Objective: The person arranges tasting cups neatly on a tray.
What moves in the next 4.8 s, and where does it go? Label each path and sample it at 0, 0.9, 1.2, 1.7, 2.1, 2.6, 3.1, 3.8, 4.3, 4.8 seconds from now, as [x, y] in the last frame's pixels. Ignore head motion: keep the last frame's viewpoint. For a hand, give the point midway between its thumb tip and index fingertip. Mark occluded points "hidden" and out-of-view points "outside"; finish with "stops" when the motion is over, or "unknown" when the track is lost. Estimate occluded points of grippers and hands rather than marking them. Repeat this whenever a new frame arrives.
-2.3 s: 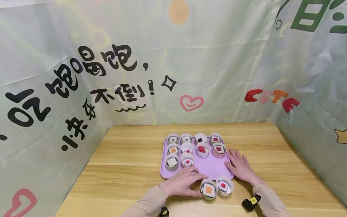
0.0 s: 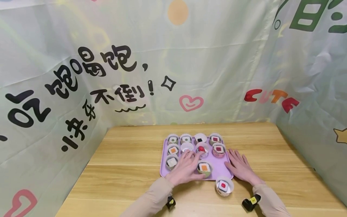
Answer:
paper cup with orange-centered sushi: [204, 169] [204, 164] stops
left hand: [208, 165] [208, 159] [207, 158] [207, 157] [201, 155] [168, 145] [164, 153] stops

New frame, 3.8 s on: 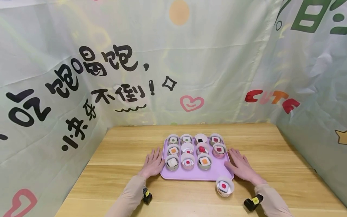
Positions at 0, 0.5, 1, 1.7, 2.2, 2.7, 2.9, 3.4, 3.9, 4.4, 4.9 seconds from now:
paper cup with red-centered sushi: [225, 187] [225, 187] [225, 187] [224, 186] [224, 186] [224, 185] [224, 182] [225, 173] [225, 167] stops
right hand: [231, 157] [226, 159] [221, 176] [221, 188] [224, 192] [225, 188] [225, 184] [226, 174] [224, 165] stops

